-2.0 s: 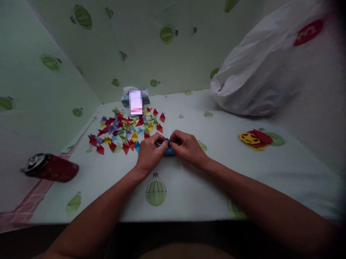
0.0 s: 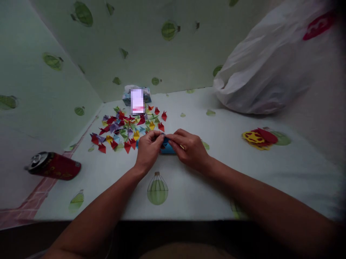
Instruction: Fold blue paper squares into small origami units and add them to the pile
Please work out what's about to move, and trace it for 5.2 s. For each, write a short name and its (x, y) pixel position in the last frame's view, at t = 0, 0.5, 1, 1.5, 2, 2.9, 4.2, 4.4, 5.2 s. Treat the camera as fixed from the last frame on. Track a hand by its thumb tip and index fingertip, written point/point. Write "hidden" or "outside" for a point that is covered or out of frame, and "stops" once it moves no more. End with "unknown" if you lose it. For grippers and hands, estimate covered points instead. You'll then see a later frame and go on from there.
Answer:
left hand: (166, 135)/(165, 137) (165, 132)/(164, 137) (167, 134)/(167, 139) (168, 136)/(169, 140) (168, 132)/(169, 135) (173, 136)/(171, 139) (172, 138)/(169, 140) stops
right hand: (170, 141)/(163, 138) (170, 141)/(162, 138) (169, 138)/(172, 142) (168, 140)/(172, 144) (171, 137)/(176, 141) stops

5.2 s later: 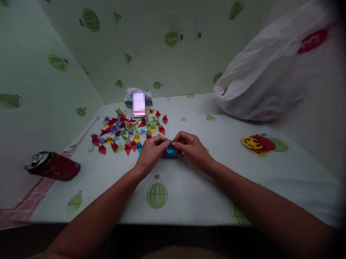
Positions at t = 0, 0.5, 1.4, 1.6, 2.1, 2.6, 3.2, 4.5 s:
blue origami paper piece: (170, 148) (170, 150) (172, 148) (172, 148) (171, 149) (173, 146) (171, 145) (171, 139)
left hand: (172, 141)/(170, 145) (172, 143)/(171, 148) (171, 143)/(170, 147) (171, 143)/(171, 147) (173, 141)/(172, 147) (173, 145)/(174, 143) (168, 144)/(167, 143) (171, 139)/(165, 136)
right hand: (171, 143)/(176, 145) (171, 144)/(176, 146) (173, 139)/(175, 145) (172, 141)/(176, 147) (173, 141)/(176, 145) (175, 138)/(178, 142) (174, 139)/(178, 143) (176, 135)/(180, 139)

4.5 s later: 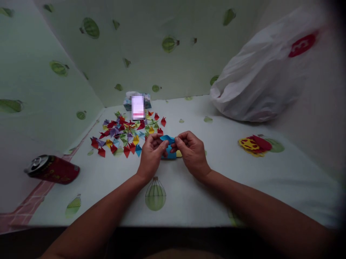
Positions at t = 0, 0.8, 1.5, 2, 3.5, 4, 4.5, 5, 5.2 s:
blue origami paper piece: (168, 141) (166, 143) (167, 143) (168, 144) (169, 146) stops
left hand: (169, 141)/(163, 138) (164, 138)/(162, 140) (168, 140)/(165, 138) (171, 142)/(165, 139) (171, 141)/(167, 142) stops
right hand: (174, 137)/(177, 141) (172, 135)/(174, 140) (169, 140)/(170, 142) (170, 138)/(172, 144) (168, 141)/(172, 145) (171, 138)/(171, 146) (169, 140)/(171, 146) stops

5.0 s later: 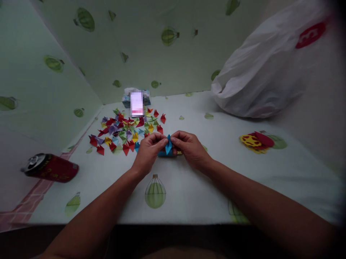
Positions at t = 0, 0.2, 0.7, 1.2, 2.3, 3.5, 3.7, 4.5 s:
left hand: (170, 139)/(166, 139) (171, 140)/(167, 141) (171, 141)/(168, 143) (170, 140)/(168, 142) (172, 142)/(168, 145) (175, 146)/(171, 146) (172, 142)/(167, 142) (167, 139)/(169, 137)

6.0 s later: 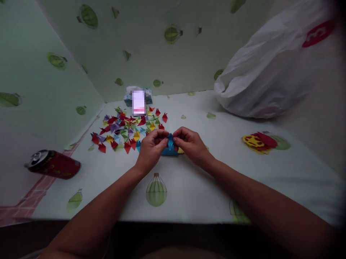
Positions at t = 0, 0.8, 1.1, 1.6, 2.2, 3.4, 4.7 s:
blue origami paper piece: (170, 142) (166, 139) (170, 135) (170, 138) (170, 137) (172, 140) (173, 142)
left hand: (170, 139)/(169, 135) (166, 137)/(163, 133) (169, 136)/(166, 131) (169, 137)/(167, 136) (171, 136)/(168, 132) (171, 139)/(169, 141) (173, 141)/(168, 145)

